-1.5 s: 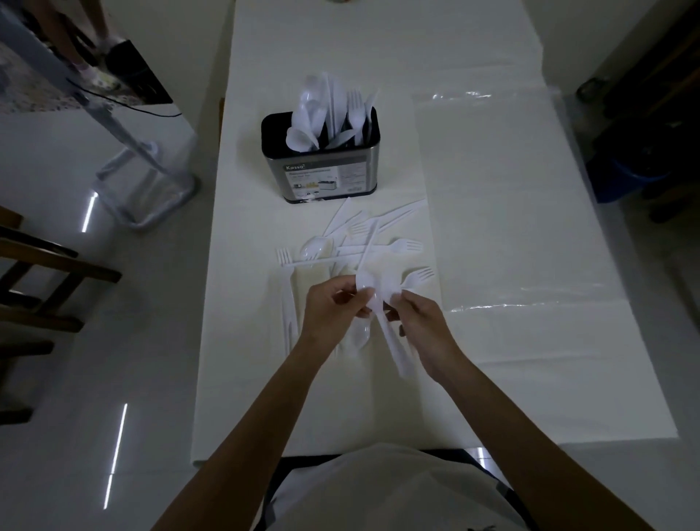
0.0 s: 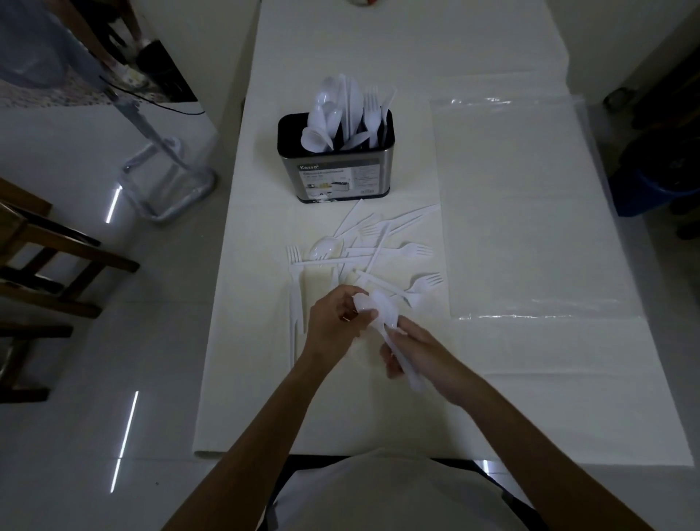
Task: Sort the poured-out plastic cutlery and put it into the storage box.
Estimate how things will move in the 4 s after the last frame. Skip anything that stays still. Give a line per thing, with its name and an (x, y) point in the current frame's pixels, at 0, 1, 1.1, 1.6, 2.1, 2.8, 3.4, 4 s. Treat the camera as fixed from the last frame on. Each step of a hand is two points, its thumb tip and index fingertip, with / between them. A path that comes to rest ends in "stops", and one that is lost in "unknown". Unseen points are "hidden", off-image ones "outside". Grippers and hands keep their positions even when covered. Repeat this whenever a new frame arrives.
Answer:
bunch of white plastic spoons: (392, 334) (428, 297) (430, 284) (389, 296) (374, 314) (381, 214) (332, 94) (312, 140)
white plastic spoon: (335, 240) (339, 230) (333, 231) (370, 308) (366, 300) hidden hidden hidden
left hand: (374, 308)/(366, 297) (328, 237)/(324, 250) (323, 234)/(324, 233) (352, 294)/(352, 301) (364, 284)/(367, 283) (275, 148)/(274, 134) (276, 138)/(290, 131) (277, 138)/(293, 131)
right hand: (385, 328)/(379, 339) (420, 301)/(408, 310) (424, 288)/(418, 298) (387, 300)/(374, 310) (374, 310)/(369, 337) (383, 203)/(377, 202) (340, 78)/(337, 77) (334, 142)/(322, 127)

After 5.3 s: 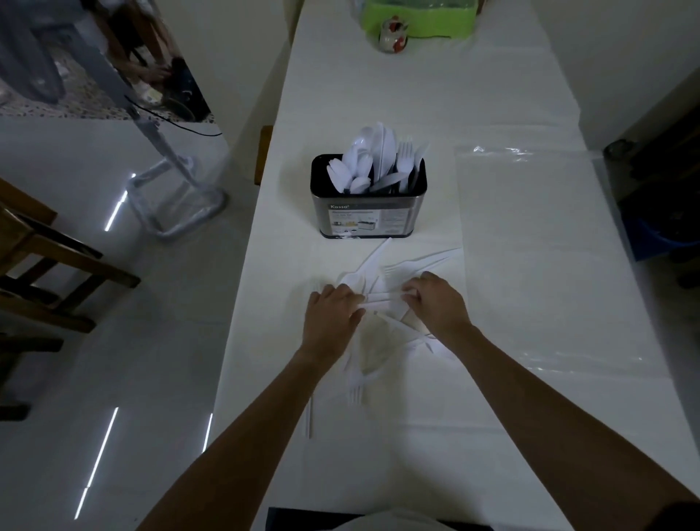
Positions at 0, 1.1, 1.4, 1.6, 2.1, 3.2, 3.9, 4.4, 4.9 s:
bunch of white plastic knives: hidden (404, 282) (443, 296) (454, 309) (445, 313) (392, 321) (422, 359) (433, 380) (474, 373)
left hand: (359, 305)/(362, 294) (354, 313)/(343, 315) (376, 298)/(357, 288) (373, 295)/(356, 286) (371, 302)/(361, 302) (385, 308)/(401, 308) (384, 306)/(395, 291) (402, 307)/(432, 323) (375, 356)/(370, 348)
right hand: (408, 292)/(406, 286) (419, 282)/(424, 273) (458, 308)/(462, 306) (458, 320)/(462, 320) (448, 321)/(448, 321) (404, 341)/(394, 357) (415, 363)/(434, 394) (405, 372)/(431, 397) (452, 367)/(469, 389)

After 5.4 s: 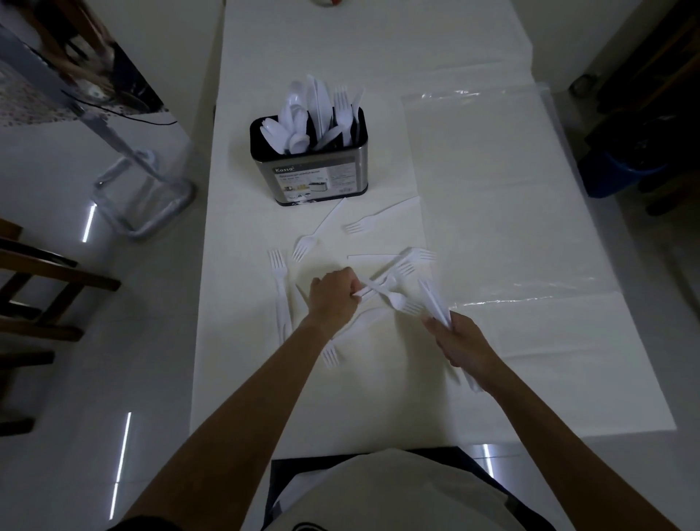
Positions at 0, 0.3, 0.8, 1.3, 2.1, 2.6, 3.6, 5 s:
bunch of white plastic knives: (444, 323) (432, 284) (377, 311) (439, 347) (383, 316) (381, 318) (370, 318) (385, 306)
white plastic knife: (383, 276) (332, 262) (353, 312) hidden hidden hidden hidden hidden
white plastic knife: (280, 326) (280, 326) (280, 326) (280, 326) (262, 325) (237, 303) (342, 291) hidden
left hand: (360, 295)/(354, 284) (313, 265)/(309, 250) (354, 283)/(339, 268) (357, 329)/(359, 316) (274, 338)/(270, 342) (265, 294)/(279, 324) (327, 275)/(339, 267) (306, 250)/(351, 244)
right hand: (424, 316)/(435, 332) (418, 280)/(413, 291) (363, 296)/(348, 315) (419, 326)/(412, 346) (361, 309)/(357, 320) (362, 312)/(356, 323) (350, 317)/(363, 336) (361, 278)/(376, 301)

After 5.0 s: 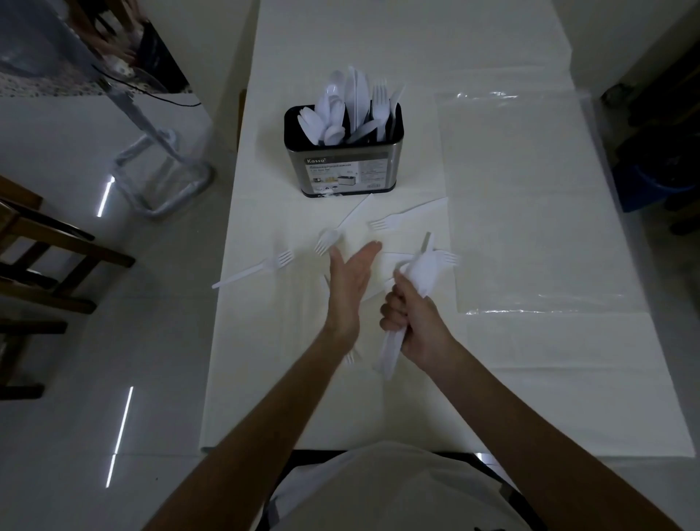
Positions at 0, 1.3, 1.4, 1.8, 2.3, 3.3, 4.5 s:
bunch of white plastic knives: (408, 307) (367, 72) (362, 78) (354, 113) (367, 124) stops
white plastic fork: (256, 269) (256, 269) (256, 269) (256, 269) (240, 269) (374, 285) hidden
white plastic fork: (405, 215) (405, 215) (405, 215) (405, 215) (405, 215) (390, 299) hidden
white plastic fork: (424, 252) (424, 252) (424, 252) (424, 252) (424, 252) (424, 252) (436, 278)
white plastic fork: (336, 320) (336, 320) (336, 320) (336, 320) (336, 320) (336, 320) (357, 301)
left hand: (335, 244)/(379, 241) (289, 141)/(289, 130) (288, 141)/(288, 130) (289, 139)/(288, 130) (275, 263)/(273, 255) (368, 270)/(360, 269) (360, 286)/(358, 282)
right hand: (387, 277)/(402, 301) (337, 61)/(350, 89) (333, 76)/(347, 82) (350, 93)/(347, 80) (422, 199)/(406, 189) (382, 295)/(364, 308) (433, 282)/(439, 305)

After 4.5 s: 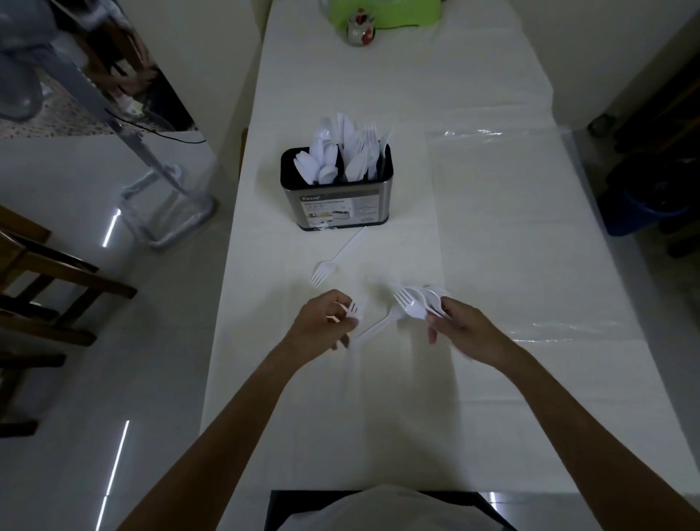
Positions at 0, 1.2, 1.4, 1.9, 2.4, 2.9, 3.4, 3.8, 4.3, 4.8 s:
white plastic fork: (335, 259) (335, 259) (335, 259) (335, 259) (335, 259) (335, 259) (335, 259) (342, 264) (377, 294) hidden
white plastic fork: (416, 289) (416, 289) (416, 289) (416, 289) (427, 295) (428, 329) hidden hidden hidden hidden
white plastic fork: (383, 322) (395, 302) (396, 309) (416, 346) hidden hidden hidden hidden hidden hidden
bunch of white plastic forks: (432, 313) (445, 360) (464, 370) (460, 356) (481, 359) (486, 354) (409, 320) (424, 297) (393, 300) (380, 315)
left hand: (354, 319)/(351, 315) (401, 302)/(399, 295) (409, 316)/(399, 296) (427, 321)/(426, 322) (446, 300)/(448, 282) (443, 300)/(446, 304) (356, 270)/(346, 261) (323, 272)/(331, 270) (372, 279)/(359, 257) (367, 274)/(374, 260)
right hand: (426, 314)/(432, 336) (429, 358)/(444, 385) (449, 366)/(463, 393) (445, 346)/(425, 361) (470, 361)/(475, 388) (470, 348)/(450, 359) (399, 326)/(410, 344) (413, 307)/(414, 325) (379, 292)/(371, 313) (362, 318)/(383, 337)

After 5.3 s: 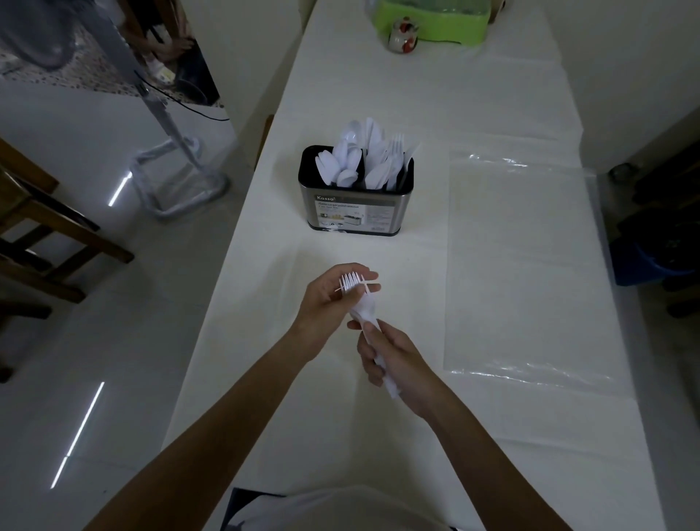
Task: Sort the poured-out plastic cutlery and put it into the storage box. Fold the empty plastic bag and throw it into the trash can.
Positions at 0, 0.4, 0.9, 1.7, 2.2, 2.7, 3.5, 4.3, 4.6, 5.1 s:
bunch of white plastic forks: (370, 323) (382, 327) (405, 255) (422, 147) (401, 175) stops
clear plastic bag: (528, 265) (528, 265) (528, 265) (528, 265) (528, 265) (528, 265) (528, 265) (528, 265) (528, 265) (541, 302)
left hand: (360, 285)/(370, 275) (376, 289)/(388, 271) (341, 181)/(348, 162) (306, 171)/(312, 155) (307, 172)/(314, 158) (308, 169)/(316, 156) (357, 291)/(351, 256) (500, 322)/(466, 284) (450, 315)/(464, 294) (480, 343)/(474, 339)
right hand: (364, 323)/(346, 330) (368, 313)/(359, 321) (403, 234)/(393, 233) (429, 138)/(429, 126) (397, 182)/(397, 168) (409, 167)/(399, 131) (454, 319)/(475, 285) (567, 375)/(550, 354) (600, 373)/(561, 369) (628, 426)/(629, 413)

